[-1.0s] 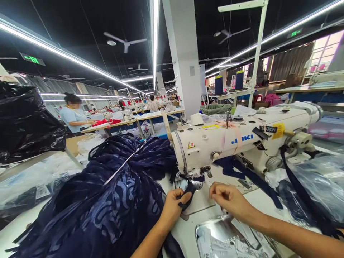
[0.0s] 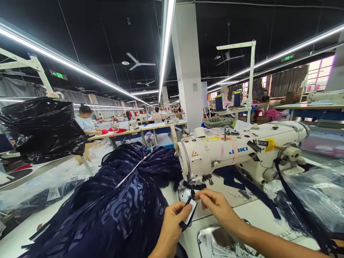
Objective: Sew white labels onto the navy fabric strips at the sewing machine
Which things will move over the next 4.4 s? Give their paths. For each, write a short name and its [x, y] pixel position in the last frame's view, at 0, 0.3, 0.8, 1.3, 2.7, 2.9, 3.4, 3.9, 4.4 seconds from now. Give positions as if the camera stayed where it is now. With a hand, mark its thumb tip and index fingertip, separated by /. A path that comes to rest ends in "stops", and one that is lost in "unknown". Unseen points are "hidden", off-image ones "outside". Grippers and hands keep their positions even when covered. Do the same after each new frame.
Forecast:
navy fabric strip: [185, 219] [185, 219] [188, 216] [197, 198] [195, 204] [194, 203] [196, 200] [195, 198] [195, 195]
short navy fabric piece: hidden hidden hidden [223, 172] hidden hidden [197, 196] [202, 193] [197, 191]
left hand: [194, 203]/[193, 214] [194, 205]/[193, 215] [197, 208]/[193, 217] [192, 200]/[194, 206] [191, 206]/[191, 211] [191, 205]/[193, 205] [192, 205]/[195, 203] [191, 207]/[192, 212] [196, 208]/[200, 213]
right hand: [198, 196]/[194, 203] [193, 201]/[196, 207] [199, 202]/[201, 206] [231, 176]/[228, 179] [201, 198]/[200, 201] [199, 198]/[199, 202] [198, 198]/[198, 202] [202, 209]/[198, 210] [205, 198]/[199, 200]

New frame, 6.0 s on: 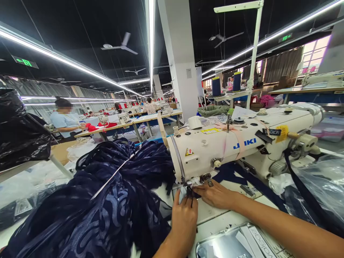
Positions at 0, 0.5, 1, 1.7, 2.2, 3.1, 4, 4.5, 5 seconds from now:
left hand: [188, 205]/[195, 206] [181, 203]/[188, 196] [189, 198]/[191, 205] [180, 209]/[193, 200] [180, 206]/[191, 196] [181, 196]/[185, 190] [183, 191]/[185, 192] [182, 191]/[184, 192] [153, 199]/[158, 196]
right hand: [201, 194]/[192, 193] [199, 204]/[193, 203] [200, 198]/[193, 199] [201, 201]/[194, 202] [200, 202]/[191, 197] [211, 202]/[203, 201] [204, 202]/[201, 205] [205, 196]/[201, 200] [210, 190]/[207, 197]

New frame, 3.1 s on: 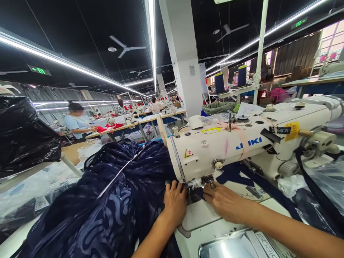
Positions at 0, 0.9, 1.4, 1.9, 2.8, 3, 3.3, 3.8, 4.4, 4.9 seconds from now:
navy fabric strip: hidden hidden hidden hidden [204, 249] [200, 220] [196, 217] [189, 221] [189, 228] [187, 231]
white label: hidden hidden hidden hidden hidden hidden hidden [217, 229] [191, 220] [190, 222]
left hand: [184, 196]/[187, 190] [185, 192]/[187, 192] [184, 191]/[187, 192] [155, 199]/[160, 196] [194, 242]/[204, 251] [206, 218]/[201, 230] [207, 214]/[202, 225] [196, 213]/[194, 218] [196, 219]/[188, 232] [196, 219]/[194, 222]
right hand: [214, 203]/[206, 202] [207, 203]/[204, 206] [208, 197]/[204, 200] [213, 191]/[211, 197] outside outside outside [223, 225]/[223, 229] [196, 207]/[198, 217] [194, 214]/[200, 218]

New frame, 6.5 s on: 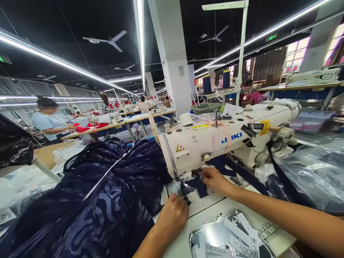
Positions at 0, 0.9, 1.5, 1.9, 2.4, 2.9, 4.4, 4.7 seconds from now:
navy fabric strip: [186, 201] [185, 203] [187, 201] [187, 201] [186, 197] [184, 189] [174, 190] [181, 189]
short navy fabric piece: [199, 186] [190, 187] [186, 193] [188, 189] [188, 188] [187, 188] stops
left hand: [185, 205]/[183, 212] [183, 205]/[183, 213] [185, 206]/[187, 207] [185, 205]/[185, 211] [184, 211]/[189, 213] [185, 202]/[192, 205] [163, 197]/[171, 186] [181, 197]/[185, 192]
right hand: [203, 176]/[200, 179] [193, 197]/[193, 201] [191, 196]/[191, 202] [192, 202]/[188, 205] [196, 200]/[189, 201] [196, 193]/[187, 193] [193, 201]/[187, 197] [193, 196]/[186, 197]

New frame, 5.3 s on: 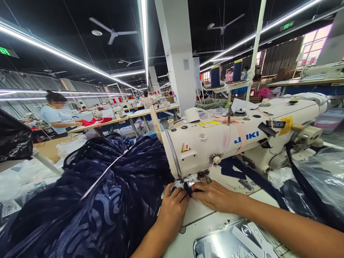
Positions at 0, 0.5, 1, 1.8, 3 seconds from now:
left hand: [186, 200]/[191, 199] [178, 205]/[190, 198] [174, 204]/[188, 194] [176, 196]/[180, 184] [179, 191]/[182, 185]
right hand: [200, 197]/[193, 199] [200, 198]/[192, 198] [196, 199]/[189, 195] [202, 200]/[199, 193] [203, 199]/[201, 203]

